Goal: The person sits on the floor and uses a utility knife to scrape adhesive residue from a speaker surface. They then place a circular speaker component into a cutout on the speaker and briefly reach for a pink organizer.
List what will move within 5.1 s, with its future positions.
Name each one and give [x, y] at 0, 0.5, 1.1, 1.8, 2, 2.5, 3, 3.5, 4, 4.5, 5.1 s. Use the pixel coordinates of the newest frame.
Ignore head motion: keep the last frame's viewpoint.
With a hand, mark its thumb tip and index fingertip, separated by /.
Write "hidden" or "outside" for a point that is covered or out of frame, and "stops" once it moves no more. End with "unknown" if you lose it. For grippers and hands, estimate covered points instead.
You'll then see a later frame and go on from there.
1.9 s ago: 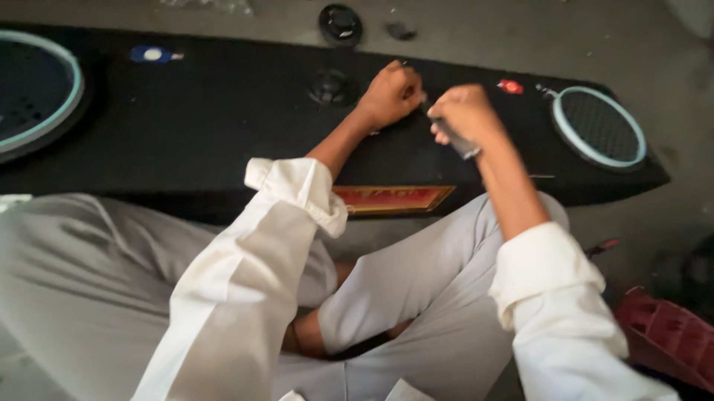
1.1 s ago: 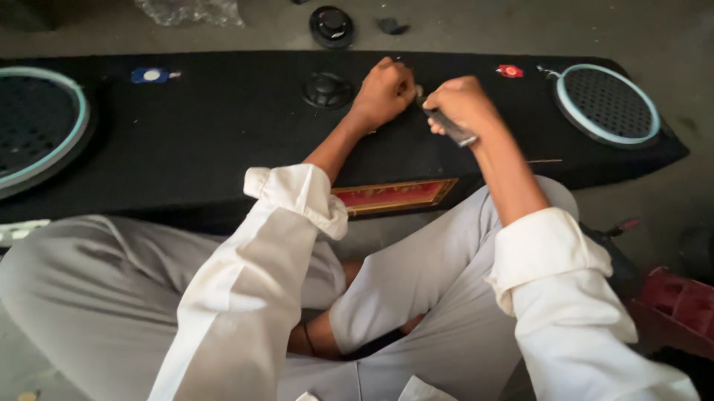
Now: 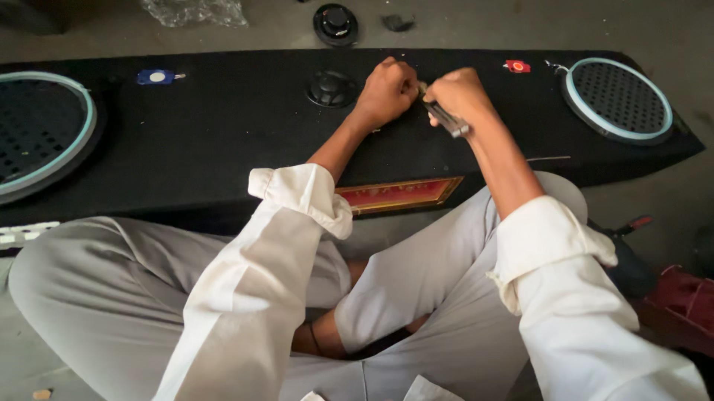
metal utility knife: [444, 116] [449, 120] [445, 120] [469, 116] [468, 119] [460, 124] [455, 131] [454, 130] [446, 129] [444, 133] [440, 138]
left hand: [412, 91]/[412, 90] [411, 88]/[411, 88] [410, 89]/[410, 88] [409, 88]/[406, 85] [423, 82]/[417, 93] [416, 94]/[414, 93] [409, 98]/[413, 92] [400, 103]/[398, 100] [407, 105]/[414, 97] [409, 107]/[410, 102] [409, 103]/[413, 97]
right hand: [430, 96]/[430, 102] [430, 96]/[432, 102] [430, 98]/[432, 104] [455, 90]/[453, 98] [457, 92]/[457, 99] [445, 96]/[447, 101] [438, 107]/[444, 112] [442, 103]/[447, 110] [428, 108]/[430, 109] stops

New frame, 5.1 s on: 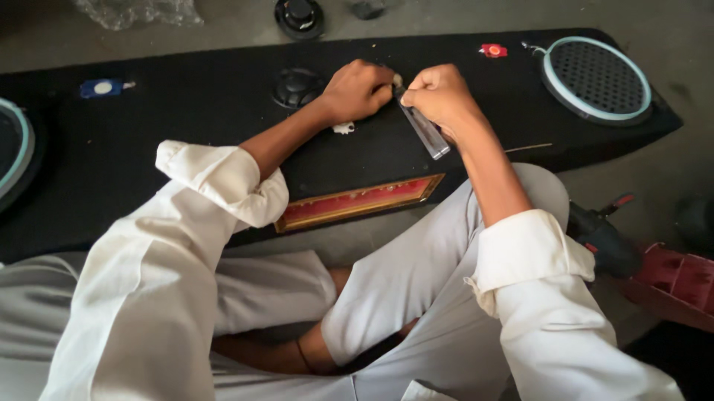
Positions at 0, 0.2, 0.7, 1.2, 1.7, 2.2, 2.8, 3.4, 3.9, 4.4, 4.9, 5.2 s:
metal utility knife: [423, 126] [413, 120] [439, 97] [446, 83] [454, 72] [397, 81] [388, 75] [386, 78] [380, 75] [381, 76] [376, 79] [387, 81]
left hand: [387, 90]/[391, 83] [389, 92]/[392, 87] [360, 57]/[361, 63] [386, 88]/[358, 57] [366, 76]/[363, 56] [354, 75]/[346, 73] [358, 65]/[357, 67] [358, 64]/[356, 62] [360, 68]/[355, 71] [359, 64]/[353, 63] stops
right hand: [403, 96]/[406, 94] [402, 96]/[409, 96] [431, 67]/[435, 67] [457, 50]/[459, 43] [470, 45]/[465, 37] [392, 78]/[392, 70] [385, 75]/[383, 57] [384, 81]/[383, 62] [386, 79]/[382, 65] [383, 79]/[380, 67] [381, 90]/[374, 73] [395, 86]/[392, 73]

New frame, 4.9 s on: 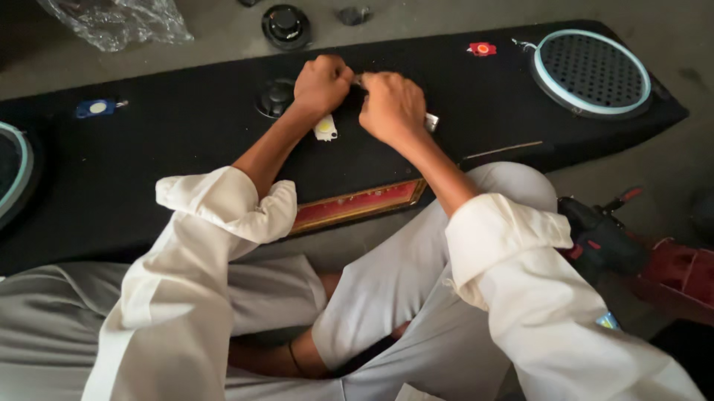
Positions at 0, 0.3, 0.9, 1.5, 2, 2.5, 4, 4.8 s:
metal utility knife: [364, 84] [375, 85] [365, 73] [362, 74] [417, 53] [426, 44] [429, 33] [586, 99]
left hand: [348, 68]/[345, 70] [344, 67]/[343, 70] [347, 67]/[347, 70] [345, 67]/[343, 69] [344, 56]/[343, 50] [370, 122]/[365, 104] [384, 82]/[376, 68] [348, 119]/[341, 94]
right hand: [368, 94]/[362, 78] [383, 89]/[379, 77] [369, 80]/[368, 66] [367, 79]/[366, 68] [415, 53]/[418, 47] [427, 43]/[432, 42] [431, 30]/[431, 39] [587, 107]/[588, 100]

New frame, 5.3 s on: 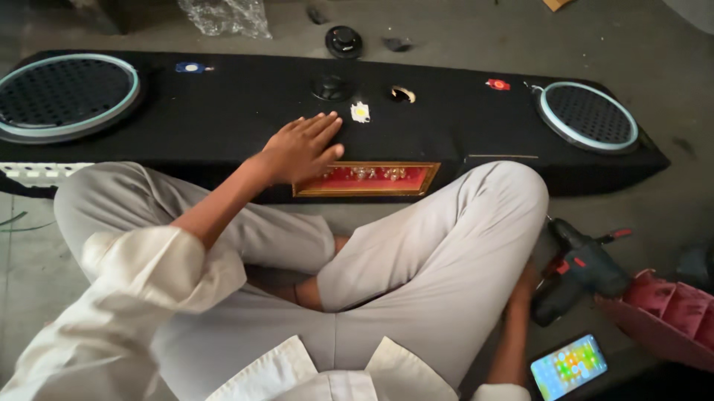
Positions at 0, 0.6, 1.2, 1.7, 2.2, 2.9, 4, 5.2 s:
round black tweeter: [344, 41] [342, 45] [372, 27] [400, 60] [399, 71] [396, 90] [404, 71] [398, 58]
left hand: [341, 151]/[338, 119] [355, 61]/[332, 17] [377, 53]/outside [390, 81]/[393, 30] [387, 87]/[381, 59] [386, 110]/[391, 72] [390, 77]/[392, 65] [395, 90]/[397, 37]
right hand: [516, 250]/[519, 245] [546, 244]/[546, 226] [512, 129]/[507, 125] [413, 64]/[419, 54] [416, 76]/[421, 67] [415, 108]/[419, 93] [416, 60]/[417, 54] [401, 61]/[410, 30]

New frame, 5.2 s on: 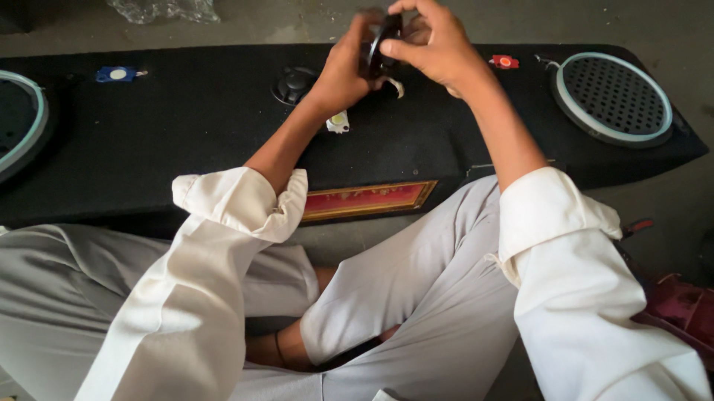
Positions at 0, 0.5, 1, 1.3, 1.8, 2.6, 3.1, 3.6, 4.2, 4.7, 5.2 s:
round black tweeter: [383, 47] [391, 48] [380, 52] [379, 55] [386, 70] [379, 83] [384, 91] [382, 90] [387, 95] [381, 92] [379, 95]
left hand: [382, 83]/[379, 21] [368, 29]/[383, 44] [368, 34]/[378, 23] [368, 46]/[367, 20] [380, 54]/[369, 62] [376, 95]/[374, 66] [357, 68]/[361, 58] [292, 24]/[297, 22] [377, 107]/[366, 69] [384, 112]/[351, 52] [376, 113]/[346, 52]
right hand: [387, 52]/[394, 13] [392, 44]/[402, 25] [407, 26]/[399, 29] [402, 44]/[399, 41] [404, 59]/[403, 60] [399, 94]/[400, 83] [408, 90]/[401, 85] [396, 101]/[391, 74] [396, 107]/[397, 80] stops

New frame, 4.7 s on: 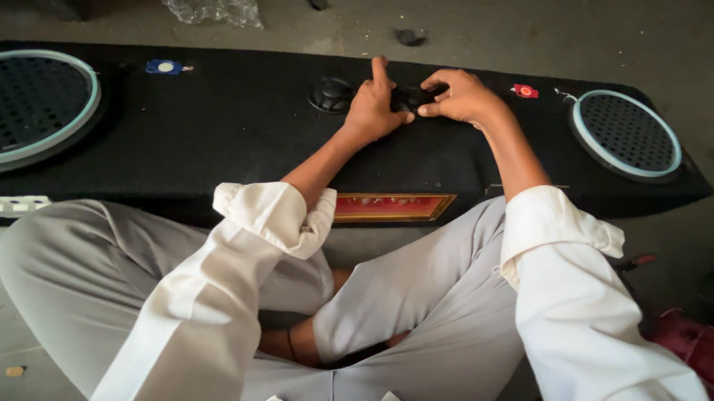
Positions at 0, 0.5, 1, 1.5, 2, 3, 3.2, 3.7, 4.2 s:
round black tweeter: [409, 100] [407, 102] [410, 96] [406, 115] [406, 115] hidden hidden hidden hidden
black and red cordless drill: hidden hidden [621, 297] [609, 299] [604, 299] [560, 280] [554, 280] [554, 275] [593, 309]
left hand: [410, 119]/[386, 59] [401, 120]/[381, 58] [397, 112]/[380, 54] [351, 171]/[343, 139] [348, 183]/[344, 152] [659, 326]/[662, 323] [641, 319]/[642, 316] [632, 313]/[634, 312] [663, 318]/[668, 304]
right hand: [424, 114]/[423, 88] [426, 117]/[423, 88] [428, 111]/[432, 74] [565, 283]/[587, 297] [574, 296]/[582, 301] [518, 312]/[517, 324] [517, 305]/[518, 318] [513, 305]/[518, 318] [551, 304]/[539, 322]

